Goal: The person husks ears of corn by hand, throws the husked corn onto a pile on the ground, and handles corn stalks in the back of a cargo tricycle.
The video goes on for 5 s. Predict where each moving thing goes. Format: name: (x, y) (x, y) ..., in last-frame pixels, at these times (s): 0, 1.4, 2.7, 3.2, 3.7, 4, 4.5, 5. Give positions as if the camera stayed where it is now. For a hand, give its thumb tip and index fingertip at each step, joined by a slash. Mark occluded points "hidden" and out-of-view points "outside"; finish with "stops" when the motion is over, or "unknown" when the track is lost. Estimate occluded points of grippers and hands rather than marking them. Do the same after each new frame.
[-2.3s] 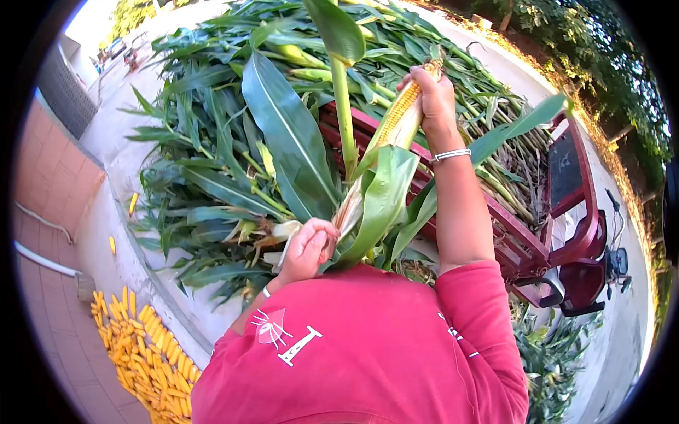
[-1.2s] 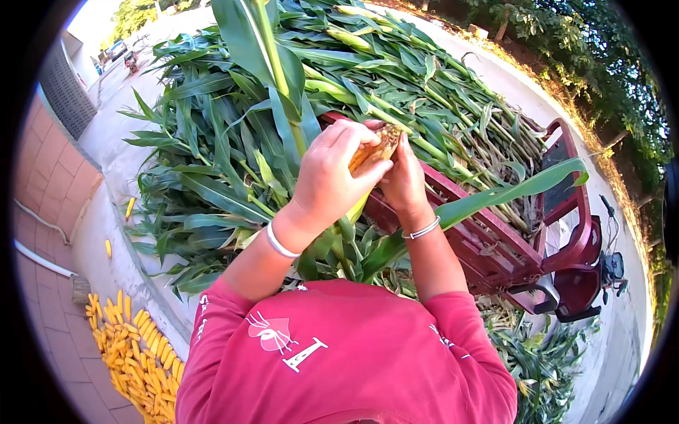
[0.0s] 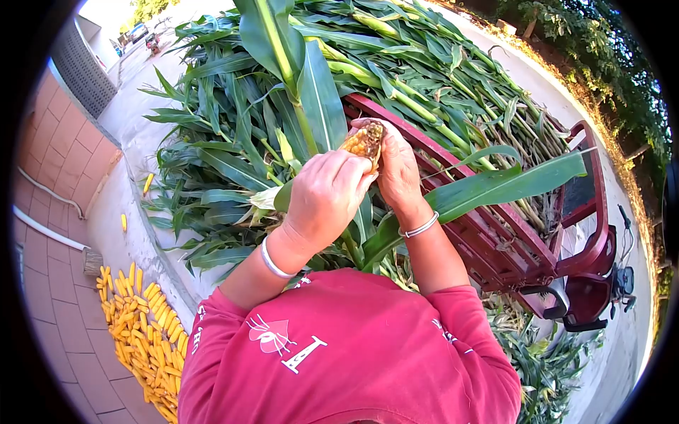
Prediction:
ear of corn: (362, 151) (365, 156) (382, 173) (386, 156) (404, 135) (403, 141) (407, 139) (405, 150)
leafy corn stalk: (311, 143) (313, 162) (344, 135) (342, 121) (352, 125) (346, 130) (362, 129) (344, 130)
pale corn husk bunch: (274, 198) (313, 211) (381, 227) (385, 218) (404, 182) (390, 200) (388, 197) (360, 204)
left hand: (370, 176)/(364, 170) (364, 247)/(363, 246) (414, 162)/(410, 152) (428, 142)/(419, 134) (428, 129)/(413, 117) (437, 128)/(418, 114) (441, 129)/(417, 117) (431, 158)/(417, 122)
right hand: (388, 131)/(360, 124) (392, 127)/(372, 114) (385, 216)/(386, 214) (387, 227)/(387, 226) (361, 214)/(371, 180) (351, 243)/(337, 231) (396, 188)/(417, 158) (388, 207)/(394, 197)

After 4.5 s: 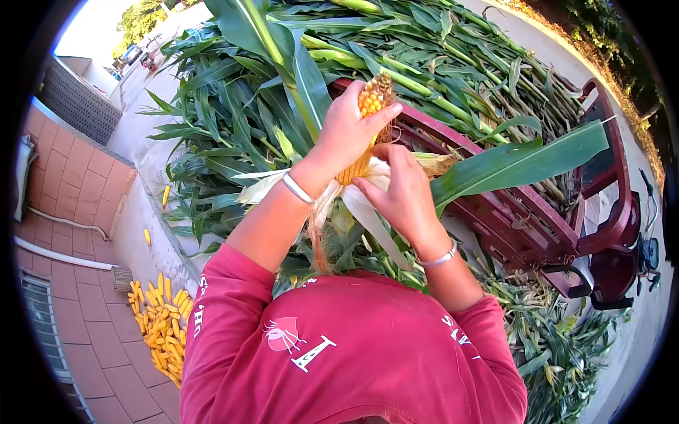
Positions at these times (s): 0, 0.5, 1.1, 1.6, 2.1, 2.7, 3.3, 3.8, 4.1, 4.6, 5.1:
ear of corn: (364, 127) (376, 137) (374, 137) (370, 138) (356, 137) (355, 155) (322, 158) (305, 156) (323, 188) (270, 195) (284, 196)
leafy corn stalk: (310, 127) (308, 129) (324, 151) (314, 145) (306, 144) (298, 159) (266, 144) (258, 145) (268, 167) (227, 141) (227, 141)
pale corn husk bunch: (350, 196) (335, 203) (331, 191) (343, 191) (329, 201) (314, 216) (305, 220) (296, 221) (267, 209) (246, 183) (262, 172)
left hand: (401, 109)/(375, 100) (390, 146)/(369, 106) (341, 207)/(334, 209) (339, 180)/(320, 153) (385, 132)/(366, 115) (386, 152)/(371, 127) (339, 106)/(342, 126) (314, 104)/(318, 122) (335, 195)/(323, 170) (287, 218)/(281, 191) (258, 178)/(263, 172)
right hand: (360, 184)/(380, 147) (376, 198)/(380, 187) (376, 195)/(377, 181) (374, 199)/(371, 172) (355, 211)/(364, 159) (322, 216)/(325, 181) (304, 221)/(309, 203) (300, 227)/(304, 204) (283, 210)/(281, 188) (281, 172)/(271, 185) (282, 212)/(281, 178)

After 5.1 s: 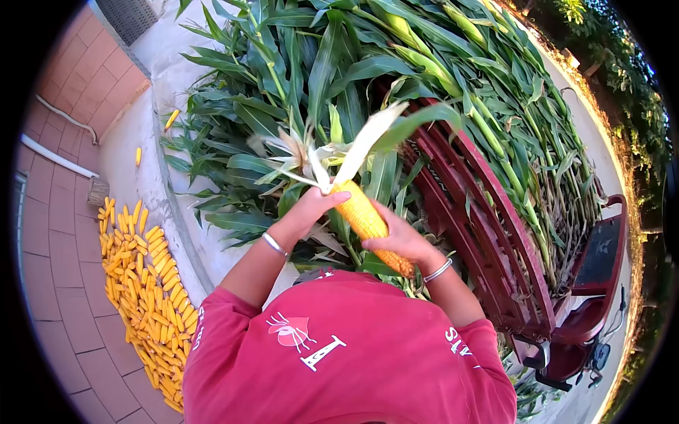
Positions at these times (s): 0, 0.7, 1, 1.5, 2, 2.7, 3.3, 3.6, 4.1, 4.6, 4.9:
ear of corn: (369, 225) (358, 211) (362, 209) (412, 236) (281, 231) hidden hidden hidden hidden hidden hidden
pale corn husk bunch: (331, 170) (321, 113) (304, 100) (323, 141) (344, 193) stops
leafy corn stalk: (480, 125) (480, 125) (480, 125) (480, 125) (480, 125) (480, 125) (465, 121) (469, 116) (430, 96) (355, 135) (338, 160)
ear of corn: (401, 30) (401, 30) (401, 30) (401, 30) (401, 30) (401, 30) (401, 30) (395, 24) (367, 13) (315, 58) (303, 83)
left hand: (347, 193)/(347, 181) (309, 118)/(320, 135) (301, 103)/(306, 117) (326, 155)/(311, 160) (275, 215)/(281, 215) (332, 185)/(338, 182) (366, 242)/(369, 248) (344, 237)/(349, 242) (369, 177)/(375, 180) (320, 70)/(304, 73) (314, 110)/(287, 108)
right hand: (366, 244)/(368, 198) (350, 213)/(352, 199) (366, 219)/(352, 197) (404, 244)/(411, 221) (369, 230)/(365, 219) (458, 177)/(463, 162) (498, 162)/(506, 152) (501, 158)/(508, 152) (481, 142)/(490, 136) (405, 207)/(416, 199) (392, 230)/(405, 222)

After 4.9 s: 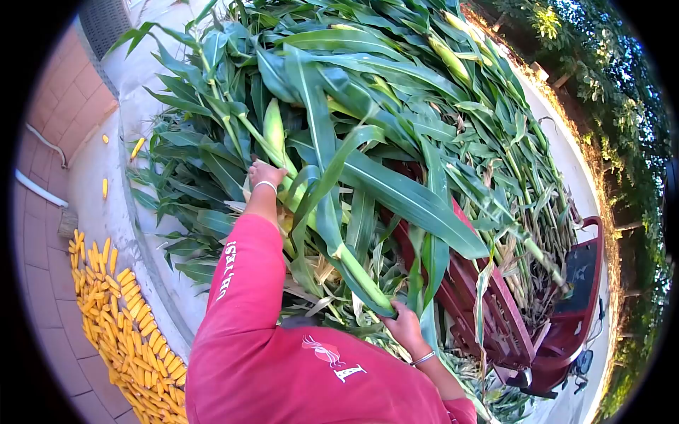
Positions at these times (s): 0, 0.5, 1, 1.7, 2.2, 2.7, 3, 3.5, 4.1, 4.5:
leafy corn stalk: (313, 217) (312, 252) (317, 278) (349, 212) (427, 270) (404, 217) (390, 200) (371, 217) (374, 242) (376, 262)
ear of corn: (274, 131) (270, 147) (284, 166) (369, 190) (435, 221) (388, 221) (370, 227) (356, 237) (383, 252) (390, 255)
left hand: (287, 171)/(257, 166) (274, 158)/(253, 154) (289, 165)/(287, 168) (405, 308)/(400, 261) (459, 365)/(467, 317) (517, 383)/(517, 363) (478, 368)/(476, 349) (448, 354)/(442, 358) (419, 343)/(423, 339) (456, 367)/(445, 344)
right hand: (380, 315)/(391, 302) (373, 350)/(380, 335) (379, 375)/(386, 364) (443, 327)/(452, 311) (573, 348)/(557, 328) (523, 362)/(519, 344) (496, 369)/(496, 348) (471, 372)/(467, 358) (459, 353)/(455, 339) (468, 361)/(464, 347)

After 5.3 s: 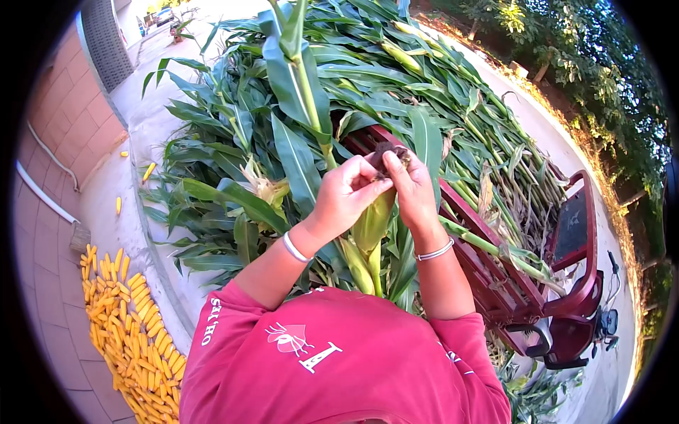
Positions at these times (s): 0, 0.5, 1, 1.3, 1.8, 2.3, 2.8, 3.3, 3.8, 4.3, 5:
leafy corn stalk: (329, 159) (351, 161) (398, 167) (397, 190) (394, 181) (405, 160) (413, 160) (414, 163) (420, 160) (412, 159) (414, 146)
ear of corn: (377, 207) (408, 197) (453, 164) (441, 180) (438, 185) (446, 179) (454, 190) (465, 192) (464, 181) (456, 189) (412, 195)
left hand: (387, 185)/(378, 182) (401, 211)/(392, 206) (430, 190)/(429, 201) (367, 274)/(367, 280) (360, 272)/(357, 279) (361, 264)/(358, 274) (373, 255)/(368, 267) (463, 222)/(462, 177) (466, 208)/(459, 168) (467, 216)/(460, 165) (437, 187)/(433, 172)
right hand: (387, 155)/(377, 157) (440, 132)/(430, 151) (486, 91)/(475, 104) (484, 92)/(478, 107) (493, 106)/(476, 126) (502, 120)/(480, 130) (514, 129)/(496, 146) (521, 142)/(503, 152) (502, 162)/(490, 142) (493, 158)/(489, 155) (444, 245)/(435, 250)

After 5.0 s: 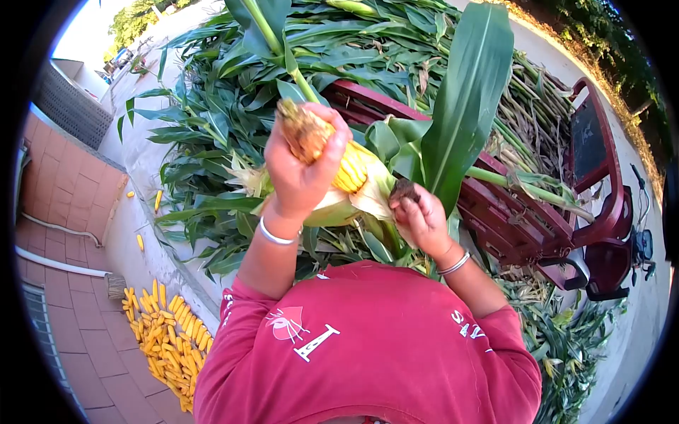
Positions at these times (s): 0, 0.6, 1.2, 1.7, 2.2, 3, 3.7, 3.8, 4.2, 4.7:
leafy corn stalk: (310, 95) (401, 209) (306, 98) (301, 93) (290, 96) (305, 103) (310, 117) (311, 113) (258, 49) (329, 104)
ear of corn: (329, 151) (326, 121) (362, 112) (384, 113) (377, 119) (412, 126) (387, 126) (380, 125) (354, 132) (383, 108)
left hand: (343, 133)/(329, 117) (328, 90)/(327, 83) (389, 103)/(370, 82) (387, 87)/(406, 76) (363, 81)/(395, 72) (330, 121)/(334, 128) (291, 167)/(299, 147) (281, 137)/(284, 105) (358, 74)/(355, 61) (291, 185)/(300, 161)
right hand: (403, 197)/(396, 204) (411, 238)/(403, 240) (371, 177)/(386, 134) (354, 150)/(379, 117) (347, 157)/(365, 121) (362, 159)/(381, 123) (347, 161)/(362, 125) (345, 159)/(360, 127) (332, 158)/(355, 117) (354, 142)/(376, 104)

